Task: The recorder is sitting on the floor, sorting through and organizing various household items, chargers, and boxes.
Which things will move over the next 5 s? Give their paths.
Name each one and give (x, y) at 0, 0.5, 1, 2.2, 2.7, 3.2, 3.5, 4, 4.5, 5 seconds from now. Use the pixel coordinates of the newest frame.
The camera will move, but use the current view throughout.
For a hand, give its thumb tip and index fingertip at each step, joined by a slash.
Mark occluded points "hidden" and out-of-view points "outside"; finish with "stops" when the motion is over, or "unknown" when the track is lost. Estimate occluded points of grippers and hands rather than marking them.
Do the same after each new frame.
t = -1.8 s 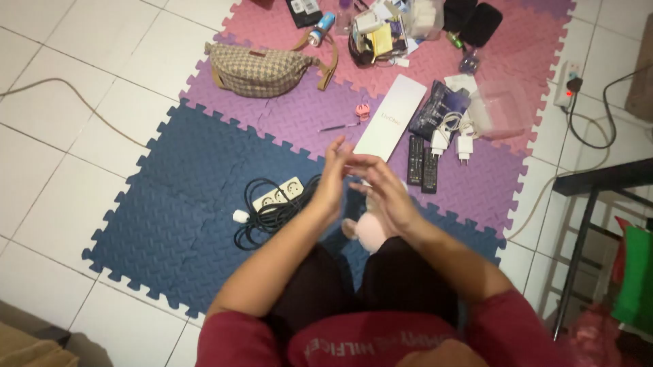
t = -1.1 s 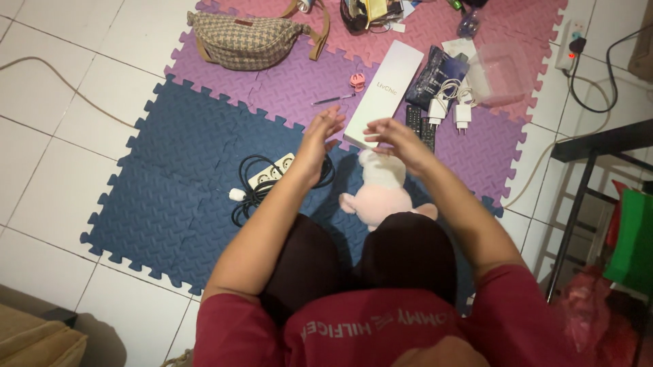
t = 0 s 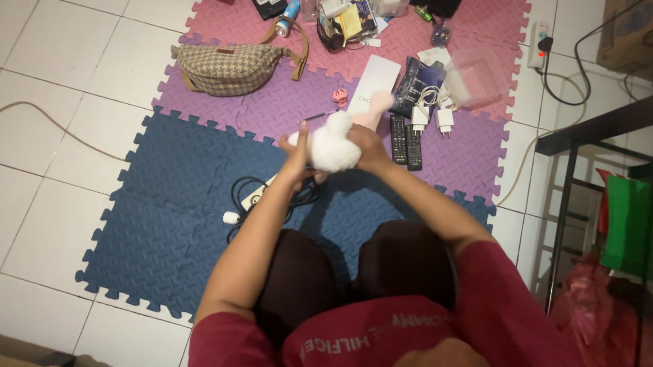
pink and white plush toy: (335, 143) (304, 113) (274, 99) (271, 111) stops
long white LivChic box: (373, 90) (373, 90) (382, 95) (388, 92) (388, 95) (387, 96) (383, 105) (381, 121) (396, 133) (428, 140)
left hand: (307, 125)/(292, 133) (301, 131)/(290, 122) (309, 123)/(271, 106) (340, 174)/(331, 159) (340, 171)/(331, 156) (341, 172)/(333, 157) (343, 171)/(337, 156) (367, 137)/(347, 136) (378, 150)/(374, 148) (392, 140)/(399, 143)
right hand: (340, 154)/(344, 132) (352, 149)/(352, 123) (369, 159)/(367, 143) (363, 166)/(363, 145) (374, 153)/(411, 123) (376, 155)/(415, 124) (374, 163)/(411, 131) (368, 155)/(369, 154) (376, 171)/(387, 149) (425, 163)/(412, 147)

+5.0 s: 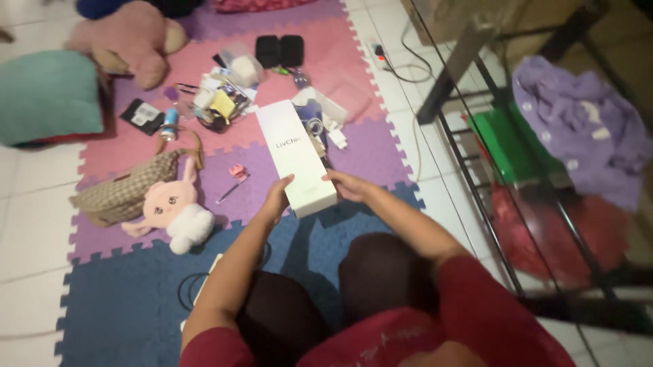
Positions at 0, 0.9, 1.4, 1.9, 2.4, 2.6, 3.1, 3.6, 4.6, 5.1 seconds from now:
long white LivChic box: (296, 156) (398, 142) (479, 126) (551, 128) (556, 127) (552, 129) (552, 119) (543, 128) (569, 76) (591, 32)
purple garment with white flowers: (580, 124) (580, 124) (580, 124) (580, 124) (580, 124) (580, 124) (580, 124) (580, 124) (588, 99) (647, 121)
left hand: (289, 173)/(300, 173) (364, 169)/(366, 172) (442, 155)/(445, 153) (527, 137)/(529, 130) (540, 146)/(541, 122) (543, 145)/(542, 118) (541, 154)/(539, 119) (521, 154)/(525, 142) (536, 101)/(542, 94) (591, 108)/(607, 67)
right hand: (322, 177)/(310, 171) (397, 188)/(387, 172) (461, 182)/(460, 162) (539, 167)/(553, 163) (559, 169)/(552, 163) (548, 173)/(552, 179) (556, 152)/(564, 154) (526, 160)/(538, 160) (557, 78)/(632, 55) outside

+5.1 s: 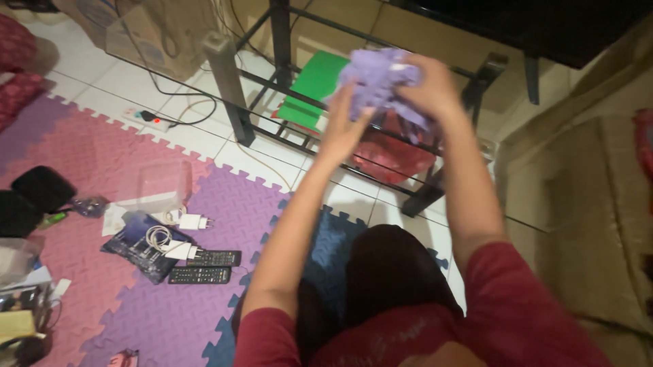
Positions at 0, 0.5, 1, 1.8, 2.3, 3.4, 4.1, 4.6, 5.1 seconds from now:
purple garment with white flowers: (383, 87) (528, 134) (375, 96) (519, 167) (552, 208) hidden hidden hidden hidden
clear plastic container: (158, 189) (158, 189) (158, 189) (158, 189) (158, 189) (158, 189) (182, 221) (179, 208) (137, 301)
left hand: (372, 110)/(353, 79) (498, 191)/(503, 150) (466, 139)/(471, 103) (501, 209)/(513, 174) (444, 145)/(441, 131) (113, 366)/(118, 347) (164, 344)/(149, 341) (171, 344)/(164, 341) outside/(160, 357)
right hand: (398, 91)/(402, 63) (527, 150)/(564, 132) (385, 123)/(390, 106) (536, 179)/(534, 156) (445, 133)/(444, 124) (155, 335)/(141, 332) (152, 272)/(143, 260) (171, 245)/(160, 240) (161, 301)/(149, 311)

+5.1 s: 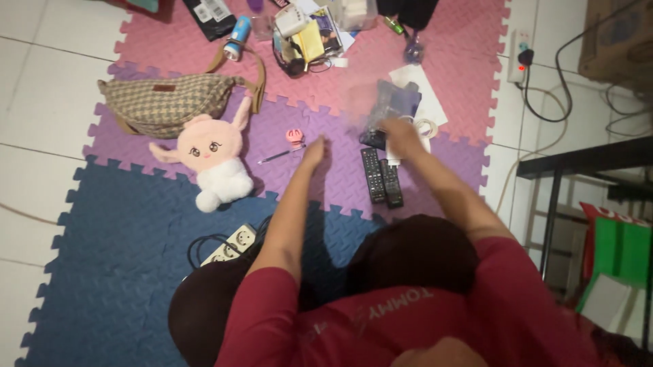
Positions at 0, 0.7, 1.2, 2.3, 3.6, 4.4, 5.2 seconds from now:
clear plastic container: (369, 104) (341, 135) (341, 132) (331, 131) (320, 127) (295, 141) (293, 144)
white charger with white cable: (394, 153) (399, 143) (411, 130) (320, 138) (309, 134) (298, 153) (298, 153)
left hand: (331, 129)/(340, 142) (308, 133)/(312, 142) (316, 140)/(312, 138) (304, 152)/(309, 142) (277, 190)/(279, 179) (284, 168)/(285, 160) (284, 160)/(277, 156)
right hand: (388, 131)/(379, 124) (394, 125)/(422, 102) (401, 131)/(421, 101) (323, 149)/(321, 118) (320, 138)/(317, 109) (315, 150)/(317, 150) (322, 163)/(315, 154)

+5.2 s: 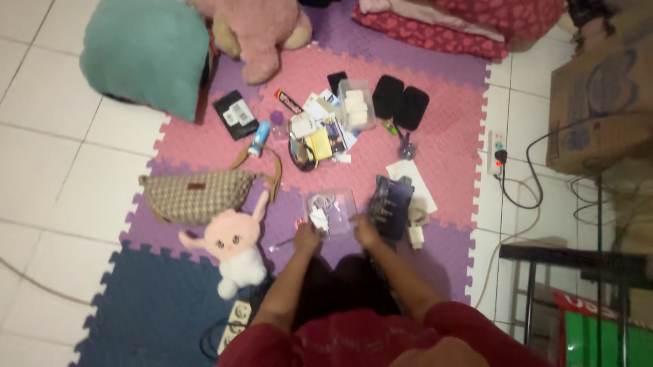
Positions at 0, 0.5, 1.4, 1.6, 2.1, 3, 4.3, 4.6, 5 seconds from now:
clear plastic container: (330, 212) (344, 223) (349, 220) (348, 219) (354, 217) (355, 225) (367, 252) stops
white charger with white cable: (319, 215) (319, 215) (319, 215) (319, 215) (319, 215) (348, 205) (343, 262) (343, 262) (362, 269)
white charger with beige coiled cable: (416, 230) (416, 230) (428, 212) (403, 208) (384, 209) (391, 211) stops
left hand: (325, 229)/(317, 224) (331, 240)/(327, 229) (337, 242)/(331, 232) (339, 240)/(331, 229) (343, 237)/(336, 230) (339, 229)/(332, 218) (326, 256)/(322, 242) (337, 273)/(333, 260) (362, 295)/(364, 282)
right hand: (356, 227)/(349, 220) (373, 232)/(370, 225) (418, 216)/(433, 208) (395, 213)/(409, 202) (383, 212)/(391, 198) (364, 213)/(365, 208) (417, 268)/(400, 269) (371, 282)/(368, 270) (373, 256)/(372, 260)

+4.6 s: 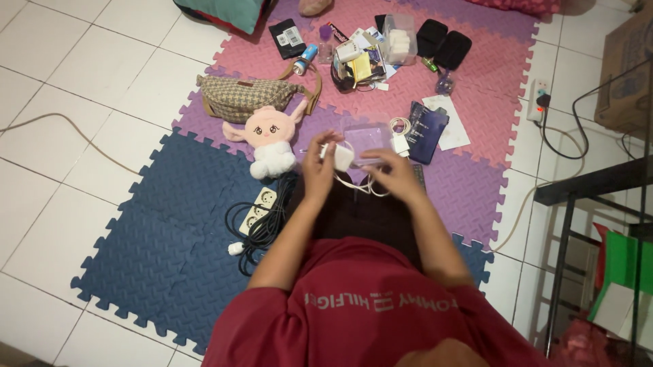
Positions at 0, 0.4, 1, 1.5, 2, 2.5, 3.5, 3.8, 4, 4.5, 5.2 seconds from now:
white charger with white cable: (343, 159) (361, 173) (321, 153) (340, 161) (320, 150) (317, 153) (323, 148) (321, 151) (307, 149) (305, 144) (329, 146)
left hand: (334, 144)/(333, 131) (354, 161)/(358, 149) (298, 138)/(293, 126) (318, 147)/(343, 149) (333, 147)/(336, 141) (344, 158)/(340, 146) (347, 153)/(347, 146) (346, 156)/(342, 151) (329, 151)/(326, 146) (329, 143)/(329, 138) (347, 157)/(348, 157)
right hand: (366, 166)/(365, 156) (374, 158)/(372, 164) (376, 174)/(368, 168) (358, 176)/(359, 159) (374, 173)/(377, 164) (374, 177)/(370, 170) (367, 161)/(369, 157) (370, 157)/(370, 150) (391, 145)/(389, 146) (375, 172)/(378, 159) (373, 182)/(368, 164)

